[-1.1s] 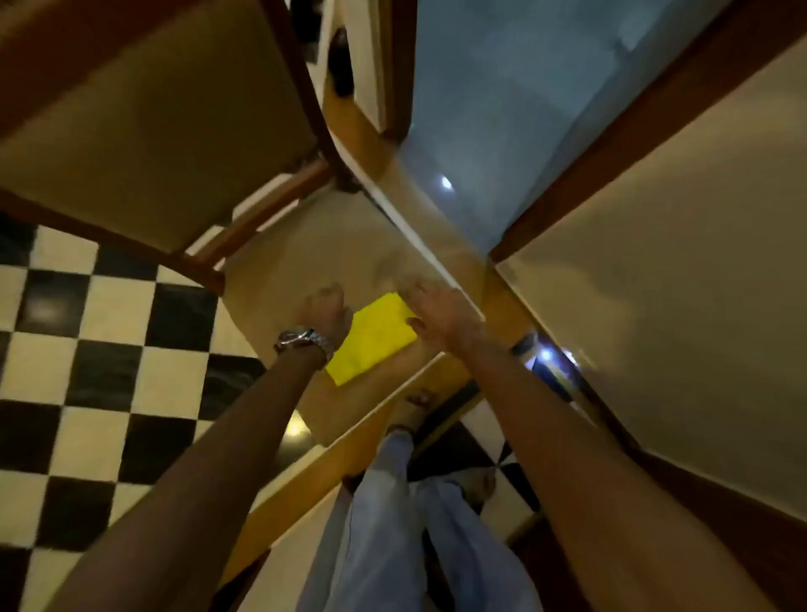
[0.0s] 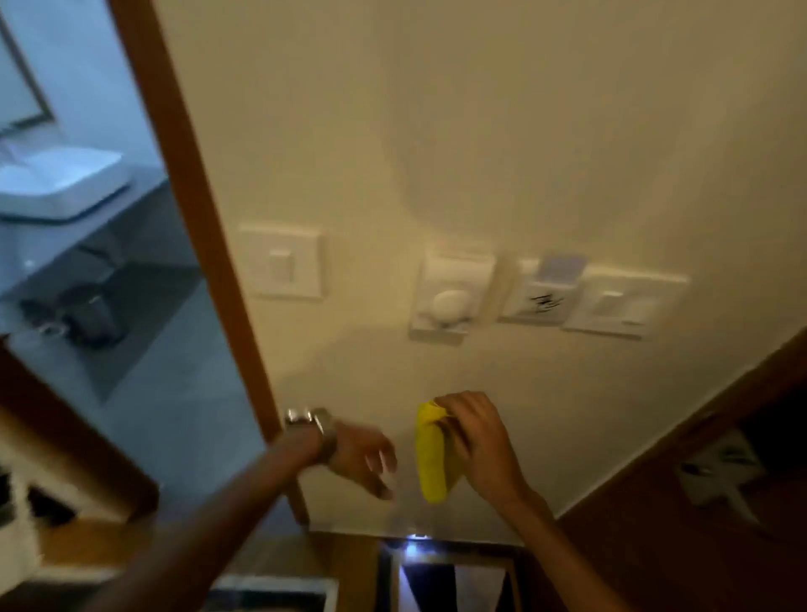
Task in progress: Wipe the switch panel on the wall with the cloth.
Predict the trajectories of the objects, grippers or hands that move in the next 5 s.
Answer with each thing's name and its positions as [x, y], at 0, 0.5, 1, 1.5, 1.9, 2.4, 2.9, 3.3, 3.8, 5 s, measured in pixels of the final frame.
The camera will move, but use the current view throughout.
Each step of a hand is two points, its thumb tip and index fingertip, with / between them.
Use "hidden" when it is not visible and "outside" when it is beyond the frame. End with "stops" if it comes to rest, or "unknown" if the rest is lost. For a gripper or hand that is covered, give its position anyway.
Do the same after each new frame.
yellow cloth: [432, 452] [549, 333] [547, 320] [556, 314] [544, 325] [545, 323] [543, 321] [543, 322] [561, 304] [555, 321]
left hand: [383, 482]/[393, 453] outside outside outside outside outside outside outside outside outside
right hand: [449, 420]/[435, 403] [565, 305]/[560, 296] [517, 331]/[540, 301] [507, 321]/[547, 288] [494, 331]/[540, 298] [493, 333]/[535, 299] [492, 328]/[536, 295] [489, 331]/[533, 299] [508, 307]/[549, 274] [508, 327]/[552, 299]

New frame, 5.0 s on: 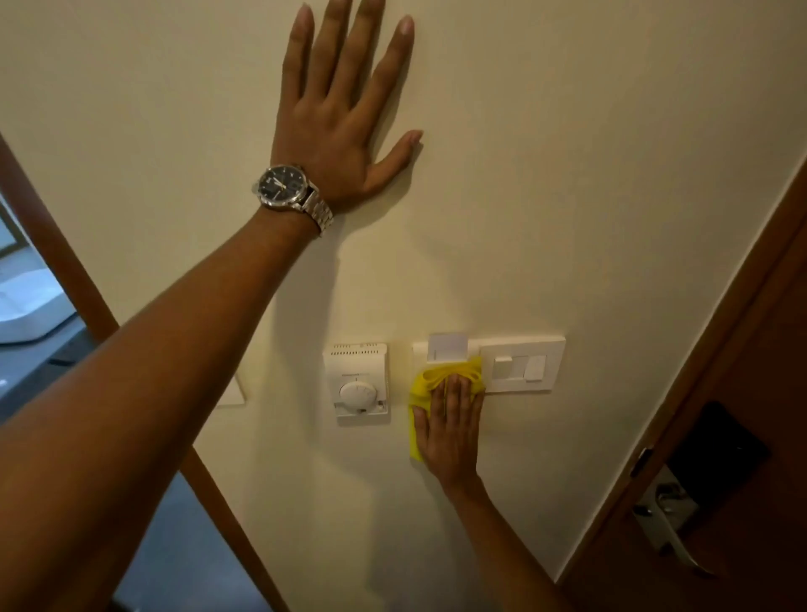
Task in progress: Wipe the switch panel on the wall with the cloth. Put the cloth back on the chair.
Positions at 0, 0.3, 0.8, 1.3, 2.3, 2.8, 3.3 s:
yellow cloth: [441, 399] [438, 396] [437, 410] [439, 403] [443, 411] [405, 455] [342, 537]
left hand: [412, 112]/[383, 12] [413, 112]/[383, 15] [411, 112]/[380, 18] [413, 112]/[379, 29] [416, 117]/[378, 43] [423, 128]/[393, 46] outside/[333, 533]
right hand: [419, 403]/[448, 373] [413, 398]/[446, 368] [413, 412]/[445, 382] [416, 407]/[449, 375] [428, 406]/[449, 375] [426, 428]/[451, 401] [377, 466]/[347, 471]

